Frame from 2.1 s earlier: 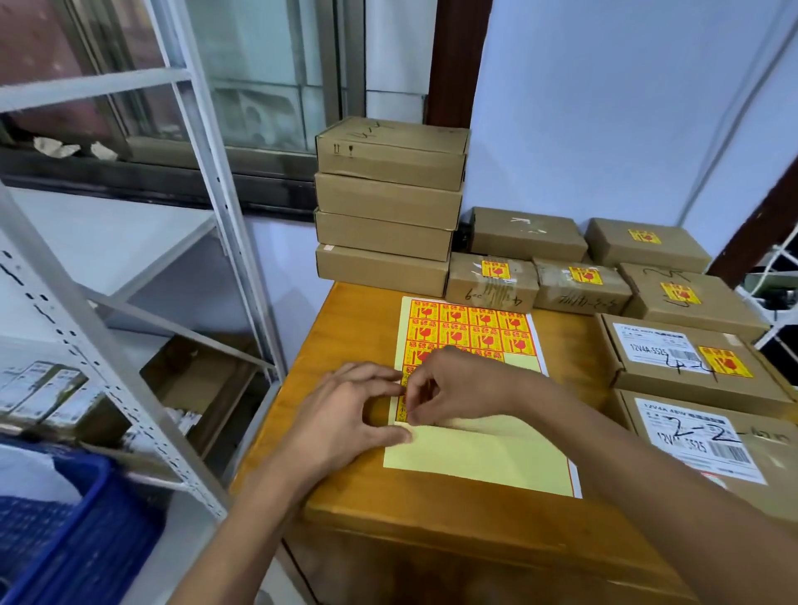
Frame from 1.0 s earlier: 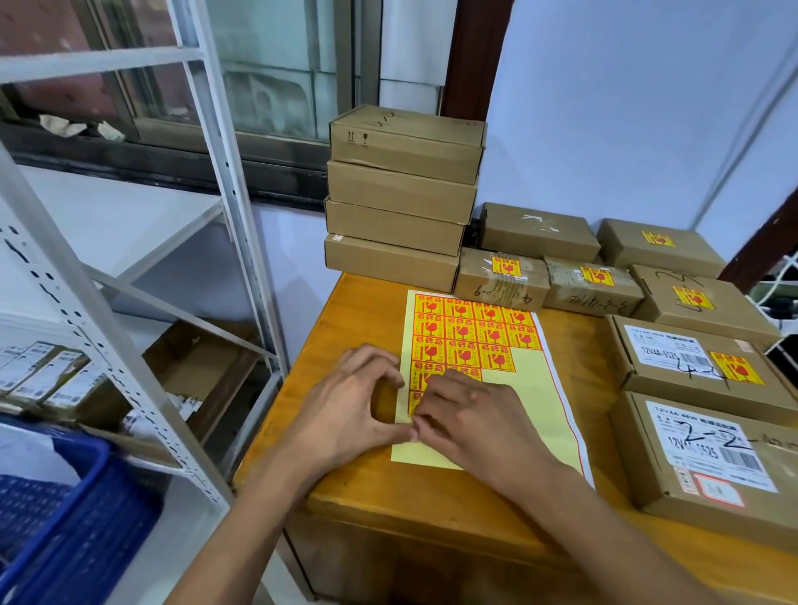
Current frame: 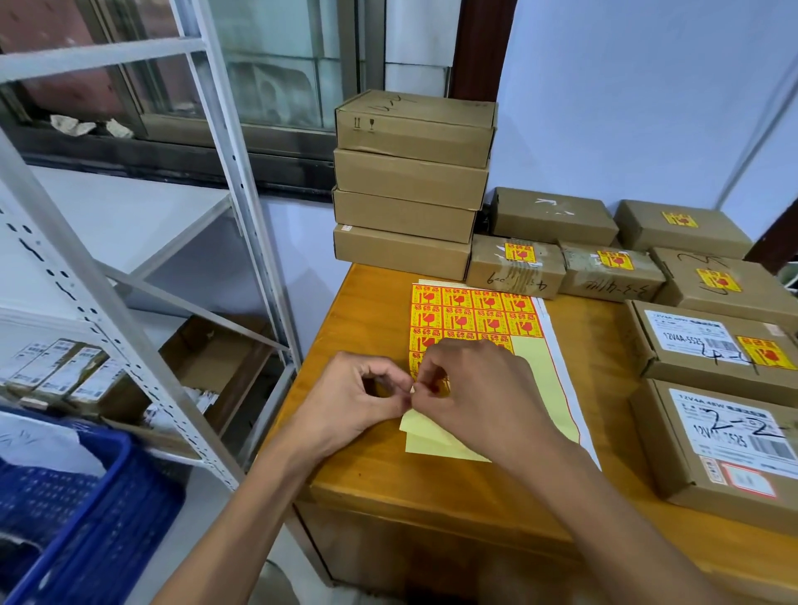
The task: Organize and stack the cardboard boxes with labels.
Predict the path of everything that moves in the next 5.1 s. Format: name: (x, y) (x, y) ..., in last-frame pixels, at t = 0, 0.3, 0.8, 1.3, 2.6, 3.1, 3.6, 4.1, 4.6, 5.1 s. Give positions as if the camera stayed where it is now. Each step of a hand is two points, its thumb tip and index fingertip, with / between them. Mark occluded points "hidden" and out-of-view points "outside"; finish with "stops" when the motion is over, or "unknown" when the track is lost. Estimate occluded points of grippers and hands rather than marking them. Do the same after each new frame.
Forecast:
cardboard box with white label marked 2-2: (729, 452) (729, 452) (729, 452) (729, 452) (729, 452) (729, 452) (731, 448) (788, 408) (725, 339) (740, 341)
yellow and red fragile sticker: (424, 384) (441, 363) (547, 349) (776, 408) outside outside outside outside outside outside
left hand: (412, 399)/(418, 394) (413, 390)/(416, 387) (520, 355)/(521, 382) (722, 420)/(745, 435) outside outside outside outside (712, 376)/(671, 281) (737, 365)/(651, 287)
right hand: (407, 376)/(417, 378) (446, 344)/(450, 355) (555, 364)/(559, 372) (780, 415)/(770, 413) outside outside outside outside outside outside

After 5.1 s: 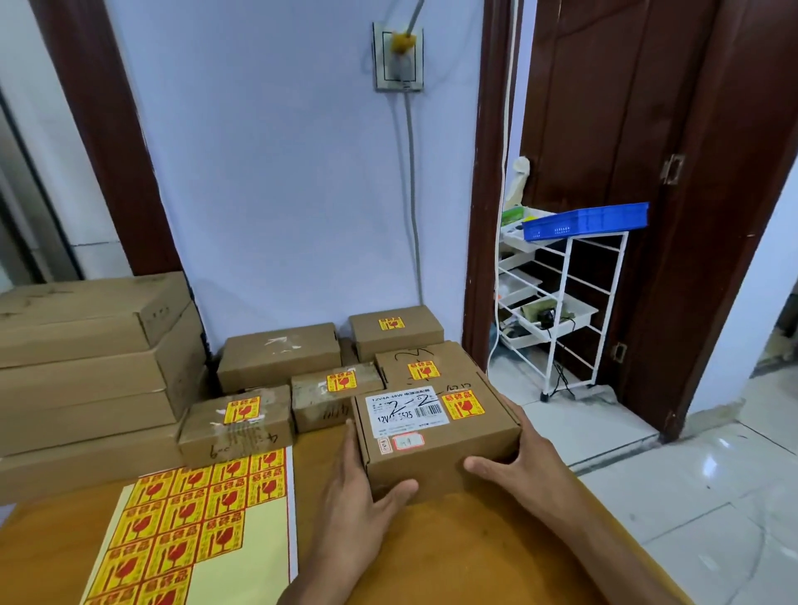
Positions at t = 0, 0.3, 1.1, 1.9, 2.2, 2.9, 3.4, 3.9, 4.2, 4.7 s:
cardboard box with torn tape marks: (279, 354) (279, 354) (289, 348) (309, 436) (400, 584) (434, 595) stops
left hand: (418, 472)/(346, 413) (412, 473)/(343, 413) (285, 373)/(285, 337) (311, 507)/(305, 424) outside/(380, 597) outside/(116, 600) outside/(113, 591) outside/(107, 587) outside/(106, 599) outside/(104, 592)
right hand: (458, 461)/(488, 387) (457, 459)/(480, 405) (451, 450)/(482, 403) (460, 469)/(512, 400) (559, 515)/(574, 466) outside/(155, 591) outside outside outside outside

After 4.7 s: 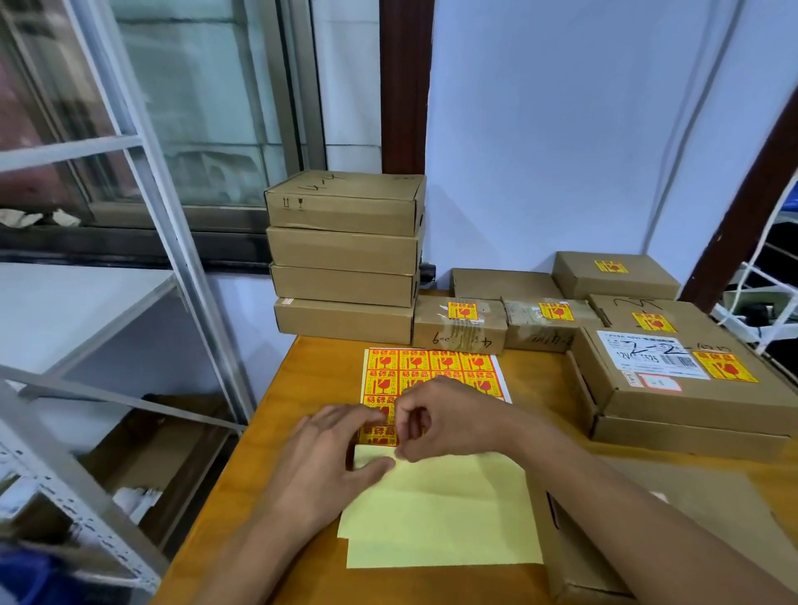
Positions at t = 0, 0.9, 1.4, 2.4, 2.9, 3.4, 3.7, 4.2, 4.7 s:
yellow and red fragile sticker: (411, 433) (432, 359) (396, 386) (753, 517) (699, 524) (711, 533) (712, 538) (727, 542) (751, 547)
left hand: (394, 459)/(386, 412) (392, 450)/(393, 427) (375, 387)/(396, 400) (730, 535)/(691, 449) (632, 496)/(647, 471) (664, 513)/(653, 486) (672, 530)/(657, 492) (683, 537)/(664, 506) (684, 538)/(663, 510)
right hand: (396, 454)/(402, 443) (438, 346)/(443, 360) (402, 374)/(402, 378) (735, 476)/(760, 510) (677, 487)/(692, 510) (669, 487)/(689, 509) (661, 488)/(699, 513) (664, 486)/(693, 506) (746, 591)/(681, 508)

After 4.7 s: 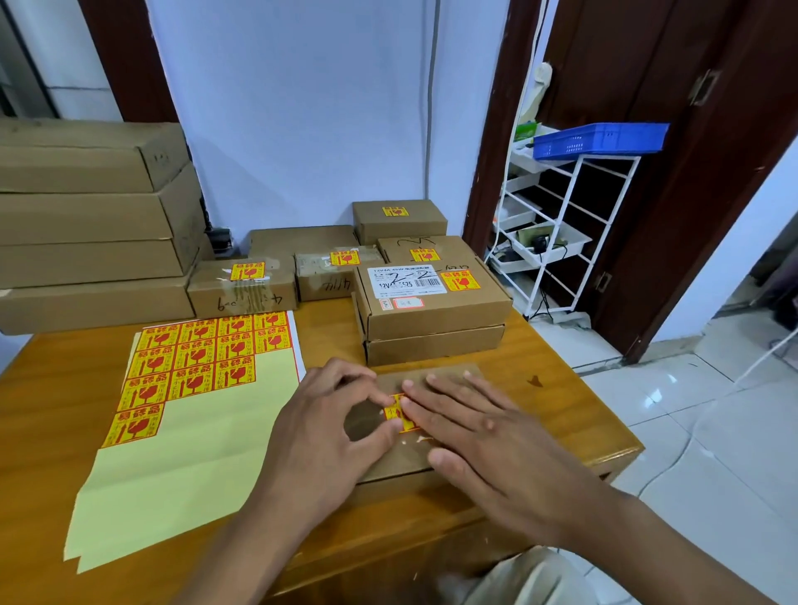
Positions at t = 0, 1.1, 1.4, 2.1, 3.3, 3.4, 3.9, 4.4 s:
cardboard box with torn tape marks: (405, 437) (411, 421) (442, 295) (434, 270) stops
cardboard box with small white side tag: (302, 242) (302, 242) (302, 242) (302, 242) (287, 234) (285, 231) (284, 123) (450, 395)
yellow and red fragile sticker: (399, 413) (399, 413) (453, 275) (439, 244) hidden hidden (433, 252) (433, 252)
left hand: (402, 423)/(392, 406) (379, 493)/(330, 401) (408, 349)/(373, 277) (378, 273)/(355, 225) (274, 234)/(239, 223) (260, 213)/(235, 209) (243, 106)/(212, 91) (416, 444)/(390, 406)
right hand: (430, 447)/(401, 400) (448, 486)/(458, 388) (484, 351)/(492, 270) (467, 257)/(461, 234) (301, 213)/(319, 201) (302, 198)/(319, 190) (317, 118)/(330, 80) (483, 453)/(482, 395)

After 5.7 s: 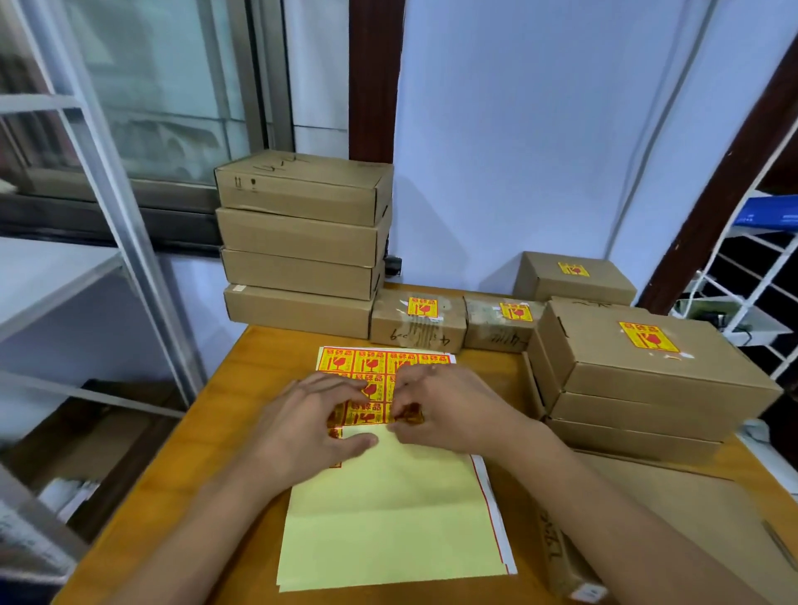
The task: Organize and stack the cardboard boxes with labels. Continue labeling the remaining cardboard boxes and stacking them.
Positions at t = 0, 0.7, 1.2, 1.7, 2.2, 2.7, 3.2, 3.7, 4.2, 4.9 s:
cardboard box with small white side tag: (667, 530) (667, 530) (667, 530) (667, 530) (667, 530) (667, 530) (667, 530) (667, 530) (677, 554) (749, 294)
yellow and red fragile sticker: (407, 413) (410, 414) (426, 344) (693, 498) (663, 500) (658, 511) (665, 519) (665, 519) (665, 519) (743, 275)
left hand: (380, 435)/(371, 392) (382, 445)/(375, 389) (378, 424)/(374, 403) (628, 530)/(632, 510) (667, 576)/(642, 516) (649, 570)/(641, 519) (652, 564)/(678, 524) (648, 571)/(671, 533) outside/(662, 543) (731, 338)/(702, 279)
right hand: (386, 423)/(391, 417) (390, 425)/(399, 417) (435, 339)/(440, 348) (728, 518)/(731, 537) (685, 524)/(691, 542) (662, 537)/(661, 543) outside/(680, 517) outside/(673, 515) outside/(675, 523) (780, 359)/(766, 283)

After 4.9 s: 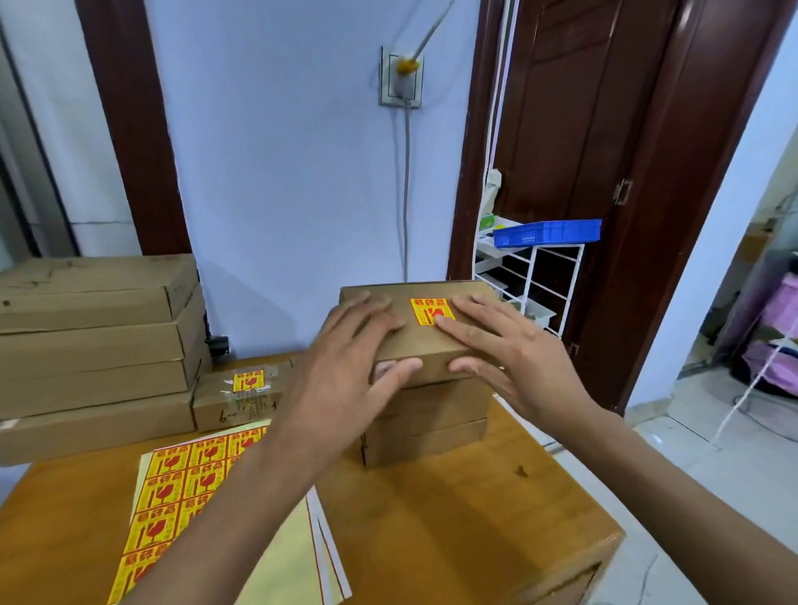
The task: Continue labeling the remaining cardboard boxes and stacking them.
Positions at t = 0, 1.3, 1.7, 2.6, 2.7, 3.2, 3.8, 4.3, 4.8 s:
cardboard box with white label marked 2-2: (430, 437) (295, 297) (284, 337) hidden hidden hidden (283, 351) stops
cardboard box with white label marked 4-4: (425, 452) (293, 318) (285, 349) hidden hidden hidden hidden hidden hidden
cardboard box with torn tape marks: (433, 403) (292, 270) (281, 312) (284, 333) stops
cardboard box with small white side tag: (421, 327) (295, 227) (280, 281) (281, 297) stops
large cardboard box handwritten 4-4: (94, 291) (94, 291) (94, 291) (94, 291) (90, 288) (293, 337) (411, 463) stops
yellow and red fragile sticker: (431, 311) (293, 214) (279, 270) (276, 287) stops
left hand: (414, 359)/(401, 321) (207, 233)/(253, 248) (205, 275)/(234, 287) (47, 259)/outside (31, 282)/outside (217, 405)/(192, 362) (284, 474)/(292, 448) (249, 470)/(245, 448) (242, 474)/(242, 450)
right hand: (453, 361)/(441, 314) (365, 246)/(334, 255) (347, 278)/(338, 295) (129, 276)/(151, 249) (110, 302)/(136, 269) (345, 379)/(357, 343) (445, 485)/(436, 452) (252, 477)/(268, 447) (241, 476)/(249, 466)

